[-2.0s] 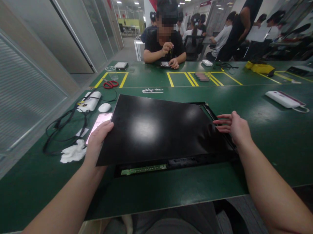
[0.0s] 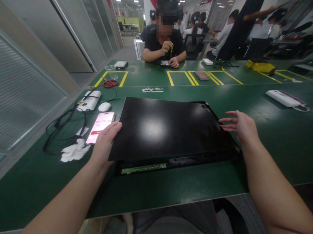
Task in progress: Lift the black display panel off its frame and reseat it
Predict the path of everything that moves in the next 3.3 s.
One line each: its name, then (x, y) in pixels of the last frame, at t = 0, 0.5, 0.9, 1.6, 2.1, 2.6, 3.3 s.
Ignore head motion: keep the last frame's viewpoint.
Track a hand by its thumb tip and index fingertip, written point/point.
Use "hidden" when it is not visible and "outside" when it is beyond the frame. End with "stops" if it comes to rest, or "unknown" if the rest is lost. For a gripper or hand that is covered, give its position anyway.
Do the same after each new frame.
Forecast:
left hand: (126, 124)/(121, 123) (128, 123)/(128, 121) (128, 124)/(129, 122) (129, 126)/(129, 123) (130, 126)/(132, 122) (132, 127)/(133, 124) (132, 127)/(133, 125)
right hand: (233, 111)/(225, 115) (231, 112)/(224, 115) (227, 115)/(222, 115) (221, 116)/(220, 117) (220, 118)/(219, 119) stops

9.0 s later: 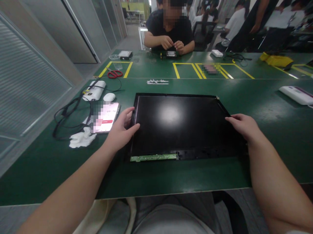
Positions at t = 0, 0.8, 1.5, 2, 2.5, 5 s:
black display panel: (182, 121) (180, 119) (180, 118) (179, 119) (178, 121) (211, 107)
right hand: (225, 118)/(227, 120) (225, 118)/(226, 120) (225, 118)/(227, 119) (224, 118)/(226, 120) (224, 118)/(226, 119) (280, 113)/(277, 104)

